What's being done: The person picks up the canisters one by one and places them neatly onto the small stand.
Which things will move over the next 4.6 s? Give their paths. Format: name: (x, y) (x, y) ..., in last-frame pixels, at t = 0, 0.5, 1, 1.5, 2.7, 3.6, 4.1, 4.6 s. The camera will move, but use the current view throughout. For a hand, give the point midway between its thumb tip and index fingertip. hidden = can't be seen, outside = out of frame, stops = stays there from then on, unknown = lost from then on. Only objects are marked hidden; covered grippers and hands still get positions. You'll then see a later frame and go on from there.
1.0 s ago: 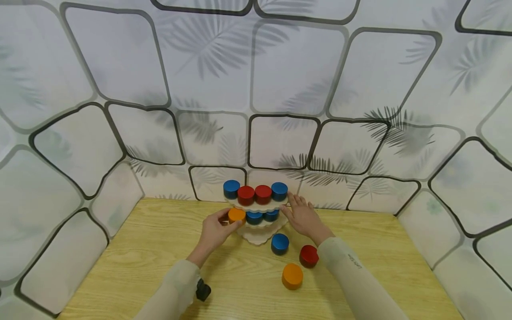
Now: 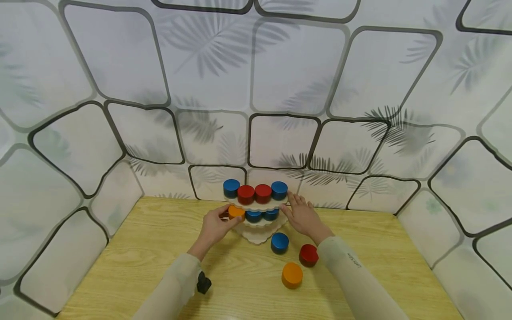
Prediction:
left hand: (237, 210) (236, 208) (236, 208) (236, 208) (236, 209) (226, 225) (223, 204) (227, 196)

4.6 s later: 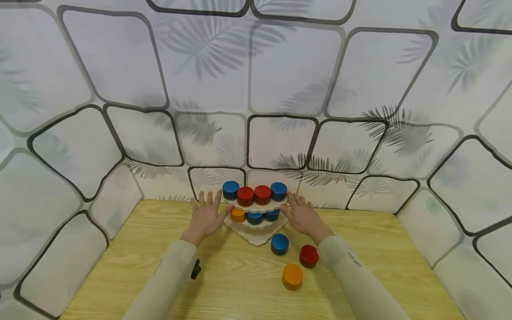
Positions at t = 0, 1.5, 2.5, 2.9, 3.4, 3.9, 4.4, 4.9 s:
blue round canister: (279, 244) (279, 244) (279, 244) (279, 244) (273, 241) (263, 242) (260, 240) (255, 239)

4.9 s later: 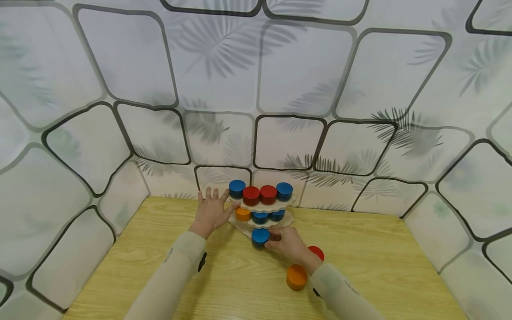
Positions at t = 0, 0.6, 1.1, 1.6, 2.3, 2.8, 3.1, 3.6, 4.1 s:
right hand: (264, 237) (259, 241) (262, 240) (262, 239) (283, 246) (289, 258) (291, 263) (293, 269) (296, 272)

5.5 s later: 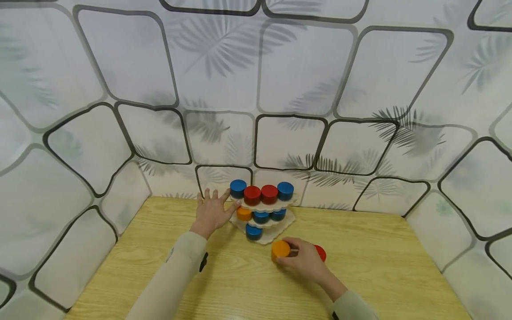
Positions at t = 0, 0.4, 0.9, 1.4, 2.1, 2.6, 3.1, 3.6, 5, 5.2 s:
orange round canister: (281, 252) (276, 243) (273, 238) (270, 235) stops
right hand: (278, 249) (273, 241) (270, 237) (270, 234) (270, 233) (268, 234) (267, 235) (268, 233) (303, 236) (306, 238)

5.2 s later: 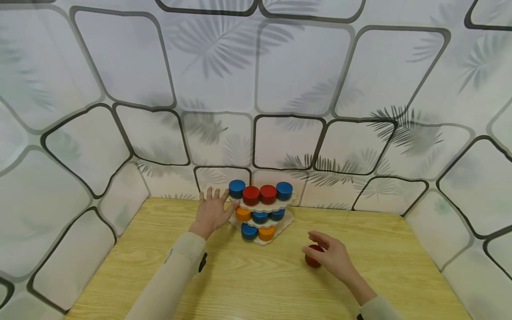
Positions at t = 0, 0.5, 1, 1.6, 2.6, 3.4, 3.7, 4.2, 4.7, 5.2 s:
red round canister: (314, 256) (314, 256) (314, 255) (314, 256) (312, 252) (295, 243) (291, 239) (287, 233) (283, 229) (281, 227)
right hand: (305, 238) (310, 244) (312, 249) (314, 253) (311, 251) (294, 242) (289, 238) (285, 233) (281, 228) (279, 226)

